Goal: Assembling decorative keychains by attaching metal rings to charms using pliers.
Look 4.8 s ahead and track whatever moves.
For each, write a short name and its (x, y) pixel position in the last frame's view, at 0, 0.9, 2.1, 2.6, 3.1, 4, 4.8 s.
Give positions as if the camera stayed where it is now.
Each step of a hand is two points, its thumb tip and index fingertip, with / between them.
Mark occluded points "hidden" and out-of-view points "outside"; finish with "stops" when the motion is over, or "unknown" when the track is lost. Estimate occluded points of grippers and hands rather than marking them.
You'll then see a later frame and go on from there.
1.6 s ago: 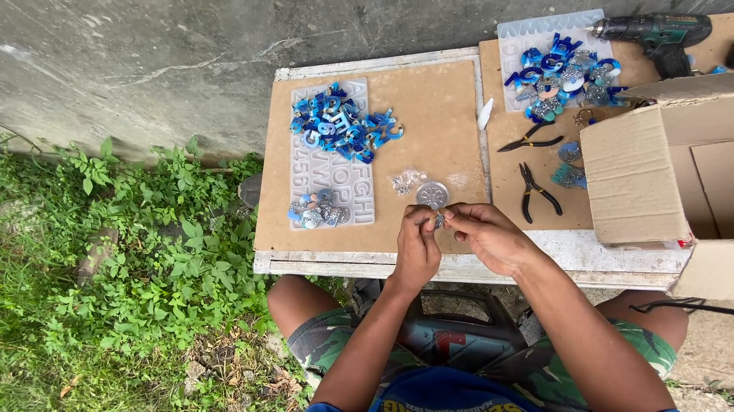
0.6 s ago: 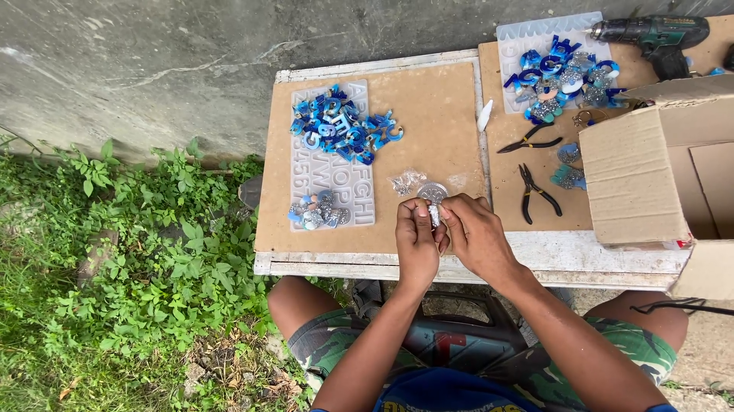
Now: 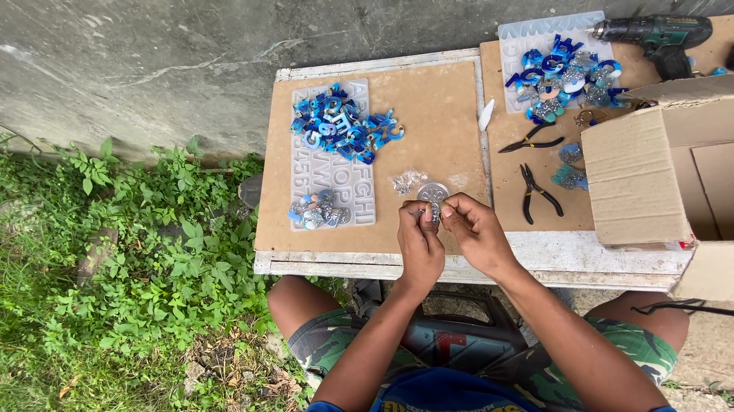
silver glitter resin letter charm: (435, 212) (434, 200) (441, 201) (441, 202) (439, 202) (450, 189) (456, 189)
black and yellow long-nose pliers: (533, 189) (540, 189) (469, 214) (471, 214) (471, 213) (472, 203) (474, 201)
left hand: (423, 210)/(428, 209) (434, 203)/(436, 189) (431, 194)/(447, 202) (432, 192)/(443, 213) (447, 204)/(441, 188) (445, 196)/(431, 174) (448, 195)/(439, 174)
right hand: (447, 207)/(440, 219) (534, 197)/(544, 206) (464, 236)/(470, 226) (467, 236)/(476, 233) (469, 225)/(472, 233) (478, 211)/(470, 232) (476, 211)/(466, 230)

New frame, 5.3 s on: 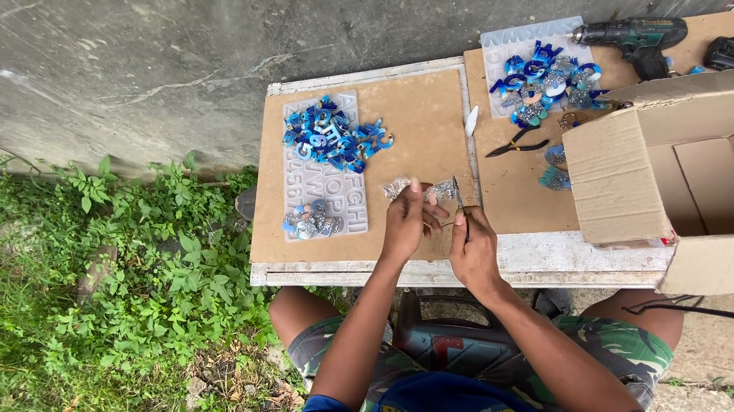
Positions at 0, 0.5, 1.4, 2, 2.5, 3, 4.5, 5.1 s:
silver glitter resin letter charm: (444, 191) (440, 195) (430, 205) (427, 207) (445, 194) (442, 193) stops
black and yellow long-nose pliers: (460, 203) (460, 206) (463, 217) (463, 218) (464, 209) stops
left hand: (413, 181)/(433, 188) (424, 183)/(433, 207) (429, 191)/(424, 214) (432, 196)/(426, 216) (431, 193)/(438, 200) (432, 185)/(435, 194) (429, 181)/(425, 181) (422, 177)/(424, 178)
right hand: (463, 215)/(455, 235) (457, 216)/(453, 232) (457, 240)/(467, 237) (456, 236)/(470, 235) (468, 221)/(460, 231) stops

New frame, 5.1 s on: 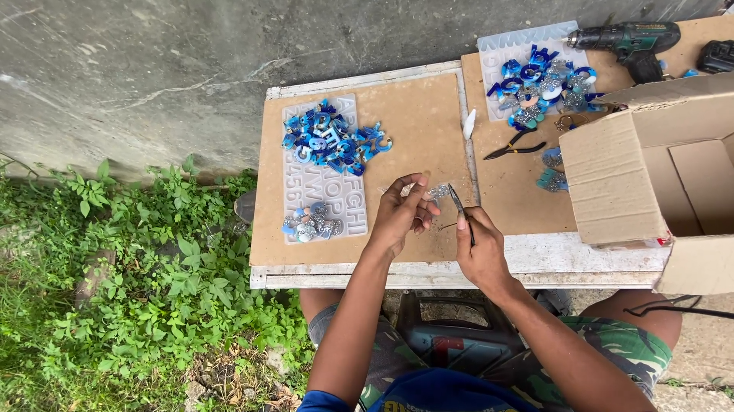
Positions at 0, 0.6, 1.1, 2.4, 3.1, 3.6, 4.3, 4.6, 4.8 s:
left hand: (420, 179)/(422, 181) (432, 191)/(417, 173) (440, 199)/(440, 182) (414, 179)/(429, 183) (439, 201)/(439, 187) (435, 198)/(433, 180) (432, 198)/(441, 192) stops

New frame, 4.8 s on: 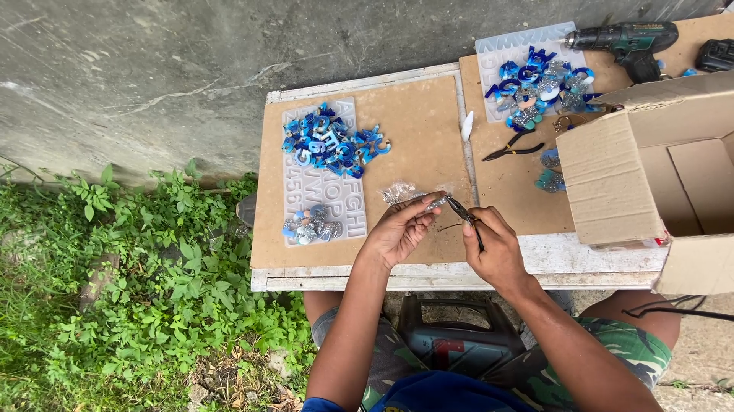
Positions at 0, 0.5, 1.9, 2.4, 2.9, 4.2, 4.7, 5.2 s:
silver glitter resin letter charm: (436, 203) (437, 190) (432, 202) (438, 199) (441, 193) (443, 208) (450, 217) (433, 201)
black and yellow long-nose pliers: (464, 216) (463, 209) (462, 215) (466, 213) (466, 212) (488, 201) (513, 196) (476, 206)
left hand: (430, 202)/(440, 194) (438, 201)/(432, 184) (426, 198)/(437, 190) (430, 202)/(440, 189) (439, 205)/(436, 189) (442, 213)/(442, 221) (448, 223)/(449, 233) (441, 207)/(431, 202)
right hand: (467, 223)/(468, 238) (467, 215)/(467, 242) (460, 225)/(471, 240) (465, 218)/(467, 239) (465, 217)/(470, 244) (492, 206)/(484, 233) (495, 203)/(514, 218) (476, 215)/(475, 237)

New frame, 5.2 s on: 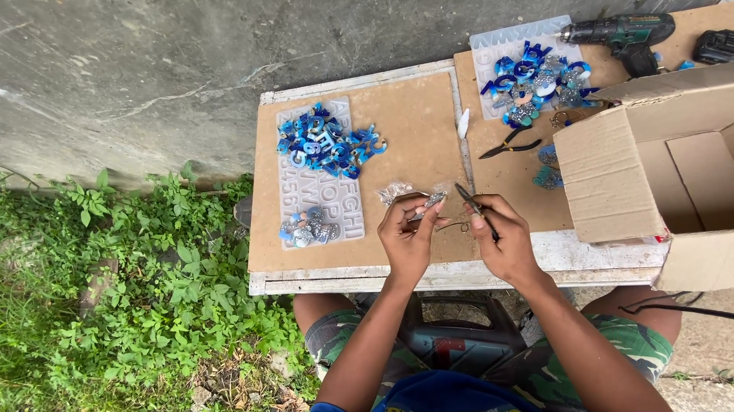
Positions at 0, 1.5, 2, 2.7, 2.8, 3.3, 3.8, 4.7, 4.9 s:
silver glitter resin letter charm: (431, 201) (435, 215) (439, 210) (446, 210) (445, 209) (449, 208) (394, 201) (400, 208) (401, 208)
black and yellow long-nose pliers: (475, 206) (494, 197) (511, 191) stops
thin metal pin tool: (452, 224) (452, 224) (452, 224) hidden hidden hidden (444, 227) (431, 214) (432, 213)
left hand: (439, 208)/(429, 203) (425, 216)/(428, 230) (433, 213)/(432, 223) (442, 223)/(448, 206) (442, 224)/(448, 206) (447, 223)/(451, 203) (387, 212)/(391, 202) (394, 218)/(397, 211) (395, 218)/(398, 211)
right hand: (475, 214)/(474, 237) (480, 201)/(493, 229) (475, 191)/(465, 199) (455, 199)/(457, 213) (455, 199)/(458, 215) (460, 198)/(461, 213) (457, 231)/(454, 221) (442, 215)/(437, 212) (445, 216)/(440, 214)

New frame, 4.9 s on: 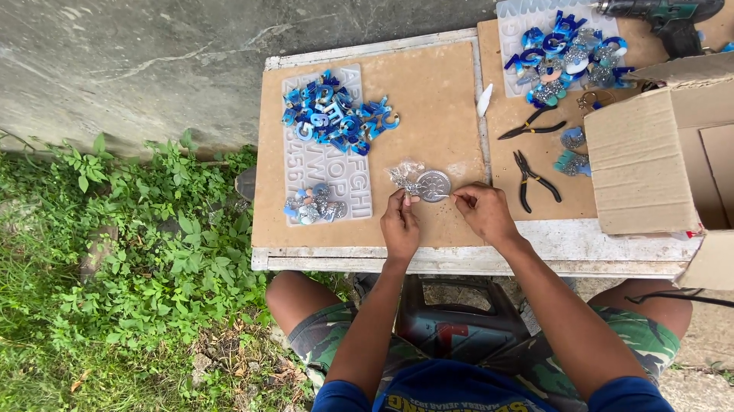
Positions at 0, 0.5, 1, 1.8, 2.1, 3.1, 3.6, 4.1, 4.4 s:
silver glitter resin letter charm: (411, 189) (411, 190) (411, 190) (413, 192) (412, 193) (442, 191) stops
thin metal pin tool: (444, 196) (446, 194) (450, 193) (447, 193) (448, 183) (457, 186) stops
left hand: (404, 199)/(408, 192) (405, 199)/(408, 191) (405, 199)/(408, 191) (406, 200)/(410, 190) (402, 198)/(405, 182) (428, 199)/(436, 178) stops
right hand: (456, 199)/(451, 197) (456, 198)/(453, 194) (459, 196)/(457, 192) (458, 195)/(455, 191) (458, 185)/(456, 184) (475, 196)/(472, 192) stops

